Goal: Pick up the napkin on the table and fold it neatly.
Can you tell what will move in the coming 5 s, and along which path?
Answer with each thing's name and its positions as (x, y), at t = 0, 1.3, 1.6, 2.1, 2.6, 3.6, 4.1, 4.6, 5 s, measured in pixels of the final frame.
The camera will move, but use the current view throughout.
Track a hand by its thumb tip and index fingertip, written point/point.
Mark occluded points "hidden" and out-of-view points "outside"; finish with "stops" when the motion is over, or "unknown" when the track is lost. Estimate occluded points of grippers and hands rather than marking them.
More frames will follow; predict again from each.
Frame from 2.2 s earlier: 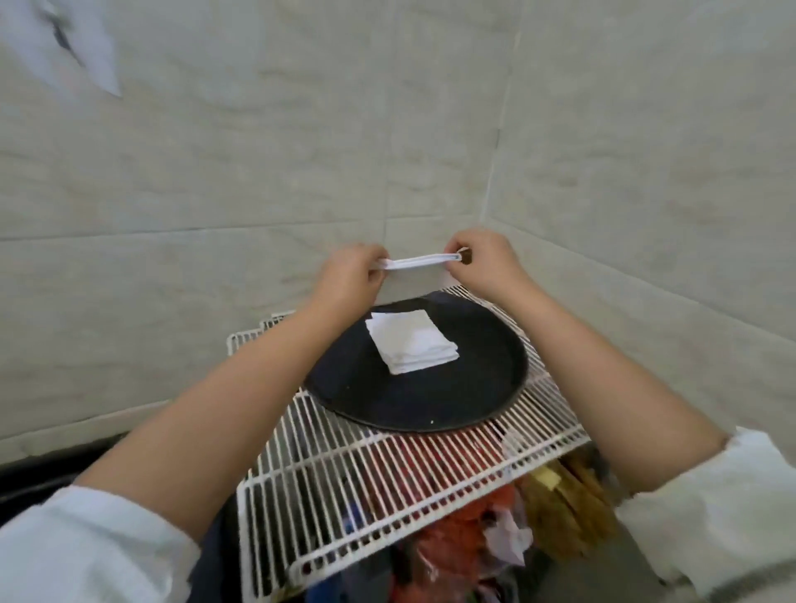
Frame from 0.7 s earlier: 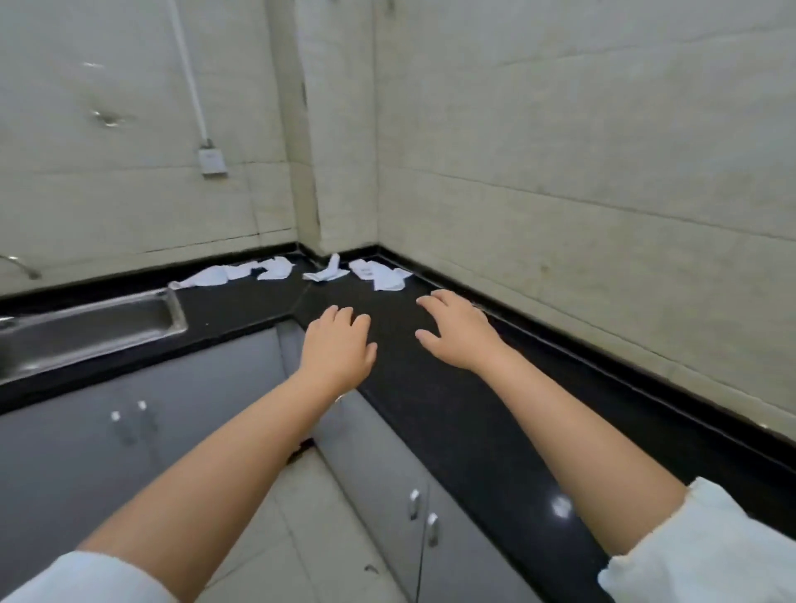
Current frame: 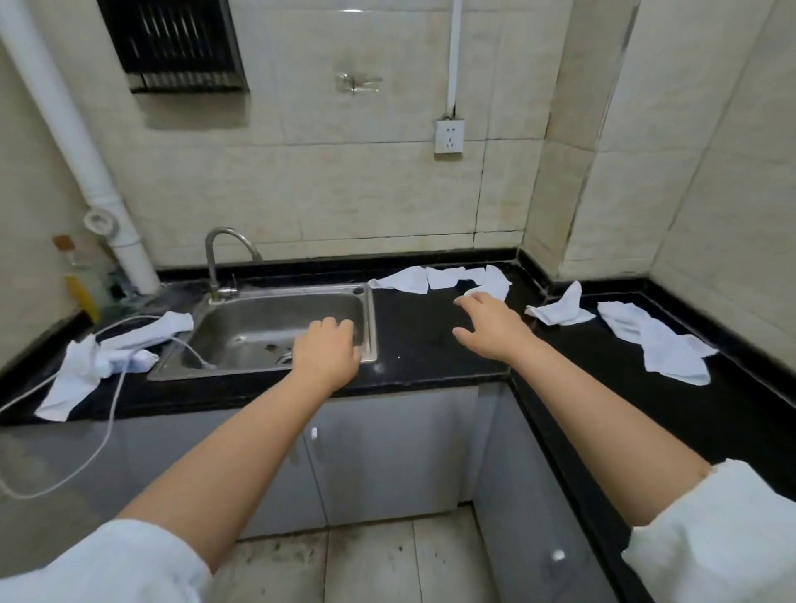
white cloth napkin: (404, 281) (402, 277) (402, 269) (467, 271) (728, 336) (668, 478) (664, 484) (740, 439) (678, 475)
left hand: (353, 343)/(342, 333) (371, 283)/(369, 280) (374, 267)/(374, 272) (470, 232)/(472, 236) (665, 284)/(671, 292) (662, 413)/(658, 418) (655, 416)/(652, 424) (663, 387)/(655, 394) (639, 421)/(632, 430)
right hand: (454, 329)/(456, 297) (423, 307)/(421, 299) (419, 282)/(421, 284) (518, 251)/(514, 255) outside (767, 529)/(752, 532) (759, 537)/(747, 539) outside/(795, 513) (738, 545)/(749, 560)

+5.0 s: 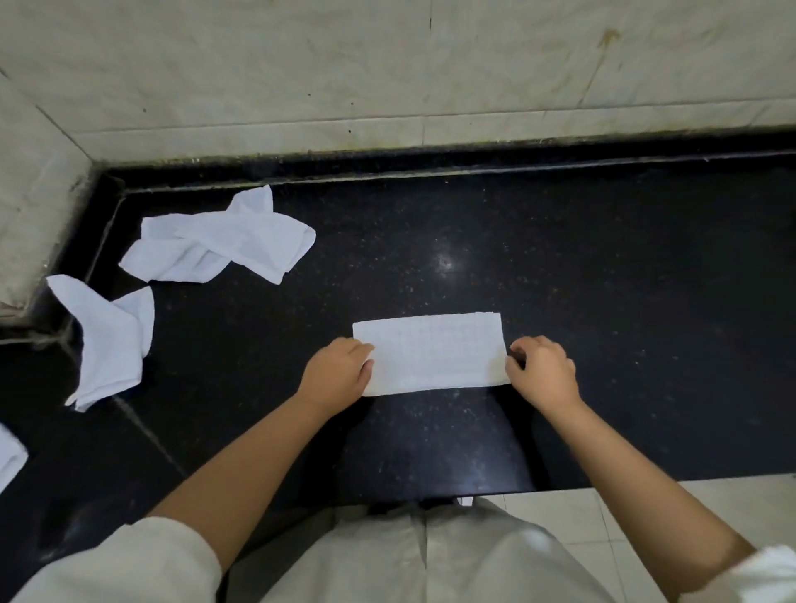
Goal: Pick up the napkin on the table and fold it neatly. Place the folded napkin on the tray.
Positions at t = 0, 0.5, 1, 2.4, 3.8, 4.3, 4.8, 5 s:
white cloth napkin: (432, 353) (432, 352) (383, 342) (579, 409) outside outside outside outside
left hand: (373, 365)/(368, 367) (384, 361)/(366, 324) (304, 379)/(287, 346) (550, 407)/(543, 401) outside outside outside outside
right hand: (513, 356)/(515, 349) (504, 371)/(508, 376) (364, 367)/(363, 375) (607, 401)/(587, 385) outside outside outside outside

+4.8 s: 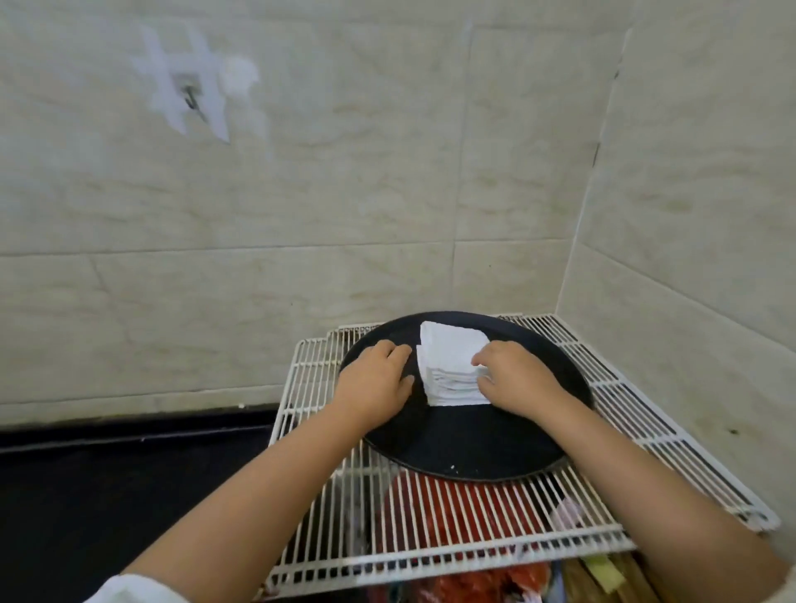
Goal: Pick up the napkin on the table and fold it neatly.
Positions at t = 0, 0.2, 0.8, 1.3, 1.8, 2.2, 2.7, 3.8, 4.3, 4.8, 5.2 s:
left hand: (410, 369)/(408, 340) (270, 403)/(263, 381) unknown
right hand: (482, 373)/(478, 369) (333, 404)/(333, 382) unknown

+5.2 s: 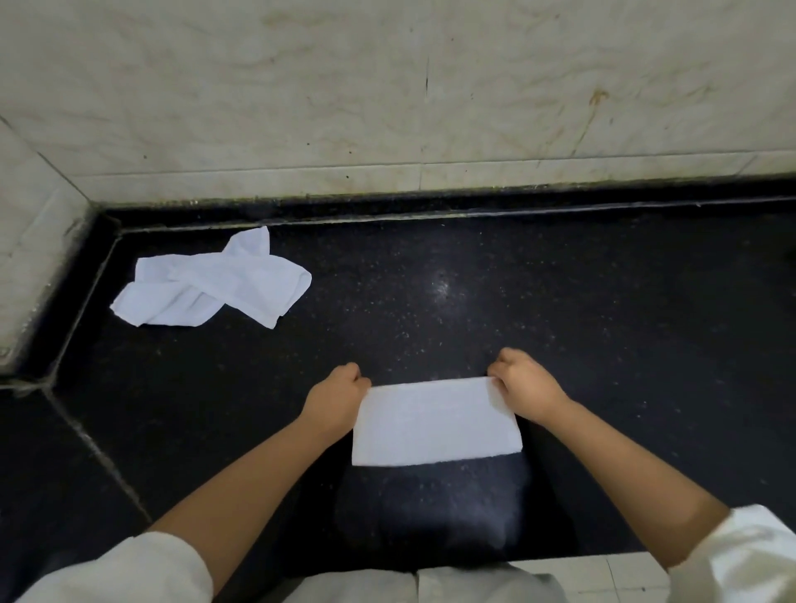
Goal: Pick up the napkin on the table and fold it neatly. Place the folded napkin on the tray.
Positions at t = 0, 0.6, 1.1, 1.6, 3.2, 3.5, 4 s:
white cloth napkin: (435, 421) (421, 404) (424, 404) (423, 405) (366, 417) (372, 411) (502, 459)
left hand: (363, 391)/(361, 383) (344, 471)/(343, 468) (372, 411)/(353, 372) (373, 412)/(353, 373) (316, 478)/(321, 467) (370, 513)/(363, 478) (469, 455)/(464, 448)
right hand: (499, 375)/(492, 374) (503, 463)/(495, 449) (498, 423)/(511, 430) (492, 428)/(494, 431) (387, 460)/(368, 439) (414, 458)/(406, 467) (548, 461)/(529, 452)

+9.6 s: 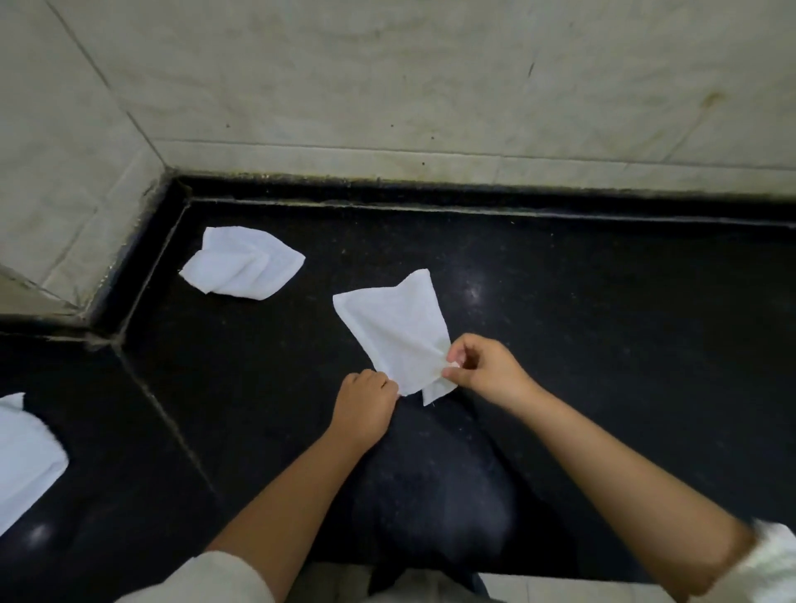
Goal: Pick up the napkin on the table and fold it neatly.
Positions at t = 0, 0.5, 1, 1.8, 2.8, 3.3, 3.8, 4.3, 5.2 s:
white cloth napkin: (400, 332) (470, 319) (502, 317) (487, 448) (487, 452) (482, 418) (467, 417) (469, 418) (421, 412)
left hand: (397, 423)/(385, 423) (395, 288)/(397, 295) (422, 336)/(416, 332) (424, 388)/(419, 386) (427, 394)/(422, 396) (412, 374)/(407, 364) (396, 484)/(387, 469) (405, 426)/(392, 382) (328, 442)/(313, 404)
right hand: (443, 372)/(450, 365) (575, 295)/(561, 295) (620, 368)/(606, 370) (574, 418)/(562, 423) (573, 421)/(565, 429) (577, 396)/(557, 386) (544, 497)/(548, 490) (547, 449)/(558, 455) (385, 434)/(390, 434)

